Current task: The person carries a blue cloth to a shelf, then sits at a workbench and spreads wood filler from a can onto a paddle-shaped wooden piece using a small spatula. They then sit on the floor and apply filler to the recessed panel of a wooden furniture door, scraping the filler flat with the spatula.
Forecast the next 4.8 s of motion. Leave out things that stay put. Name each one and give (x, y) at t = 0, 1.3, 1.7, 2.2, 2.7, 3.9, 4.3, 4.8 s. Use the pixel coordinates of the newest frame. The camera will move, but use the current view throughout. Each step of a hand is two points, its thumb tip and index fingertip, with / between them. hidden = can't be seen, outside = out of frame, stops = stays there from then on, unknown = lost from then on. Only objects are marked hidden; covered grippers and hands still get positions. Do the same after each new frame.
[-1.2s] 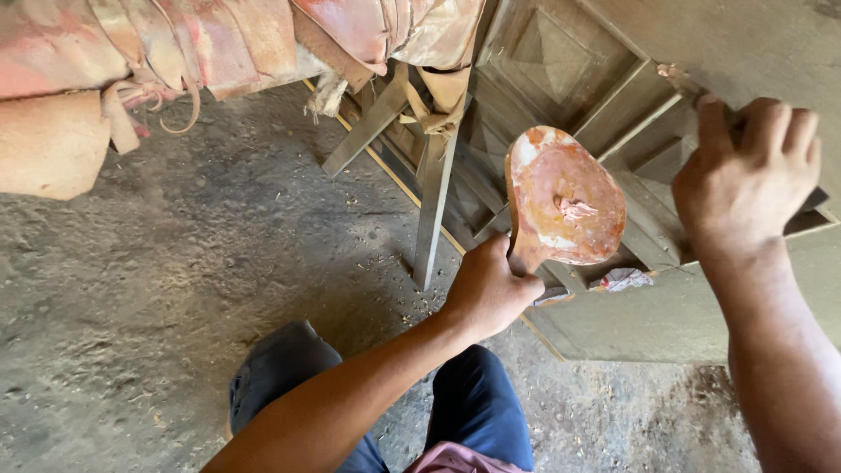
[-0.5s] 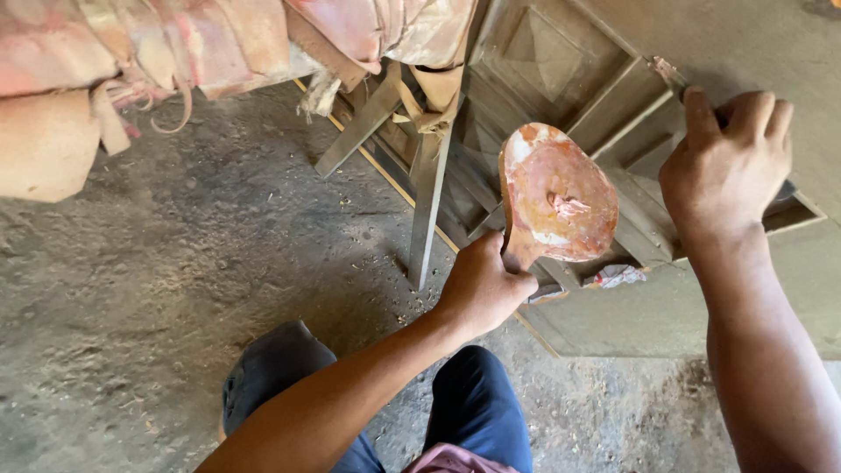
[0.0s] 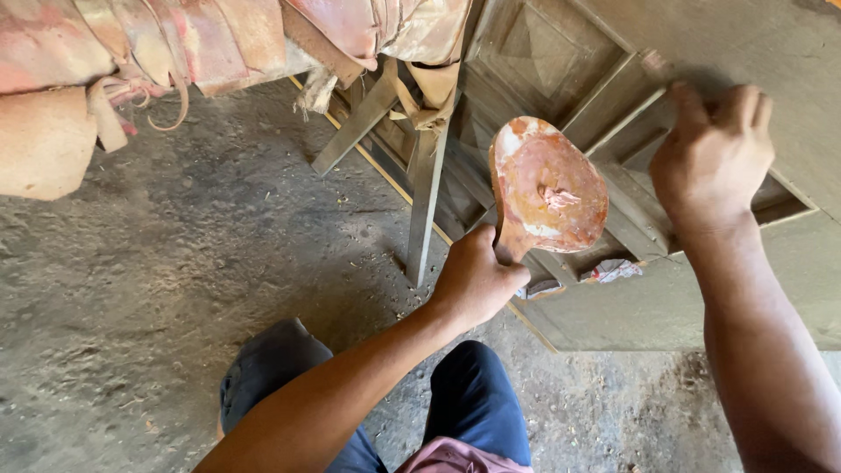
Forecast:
wooden paddle with pink filler: (548, 188) (559, 194) (554, 191) (548, 178) (557, 186) (550, 181) (542, 176) (546, 159)
small metal spatula: (668, 75) (670, 73) (656, 78) (660, 79) (672, 75) (660, 76) (665, 70) (632, 154)
left hand: (518, 270)/(508, 261) (529, 270)/(517, 256) (525, 267)/(515, 255) (520, 257)/(505, 250) (526, 264)/(513, 253) (520, 261)/(506, 253) (513, 254)/(506, 235) (506, 245)/(495, 230)
right hand: (705, 124)/(686, 94) (713, 120)/(693, 96) (679, 132)/(672, 95) (696, 119)/(674, 93) (720, 116)/(692, 90) (720, 126)/(692, 101) (699, 128)/(681, 104) (649, 150)/(636, 138)

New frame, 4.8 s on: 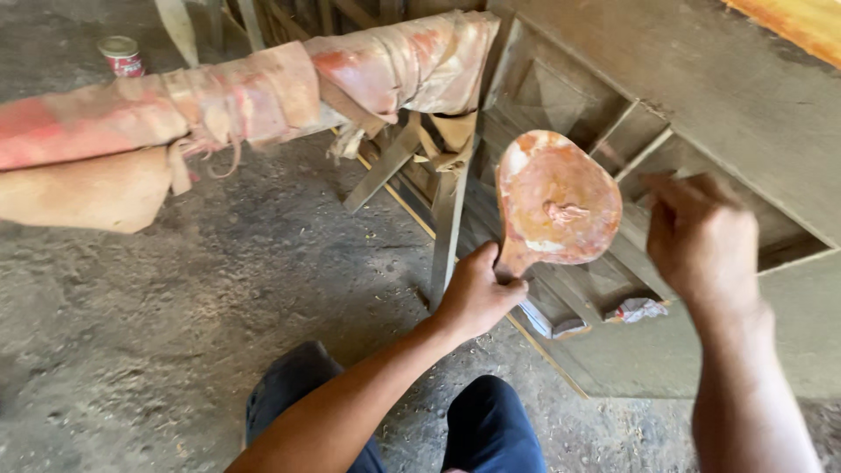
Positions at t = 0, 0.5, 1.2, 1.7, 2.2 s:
wooden paddle with pink filler: (559, 201) (523, 199) (513, 209) (526, 232) (528, 234)
small metal spatula: (643, 197) (559, 238) (570, 254) (585, 328) (595, 353)
left hand: (522, 283)/(512, 269) (495, 281)/(481, 275) (477, 287)/(471, 277) (490, 307)/(482, 300) (491, 315)/(490, 300)
right hand: (659, 193)/(645, 182) (582, 265)/(573, 242) (583, 287)/(584, 259) (612, 365)/(599, 334) (603, 381)/(609, 365)

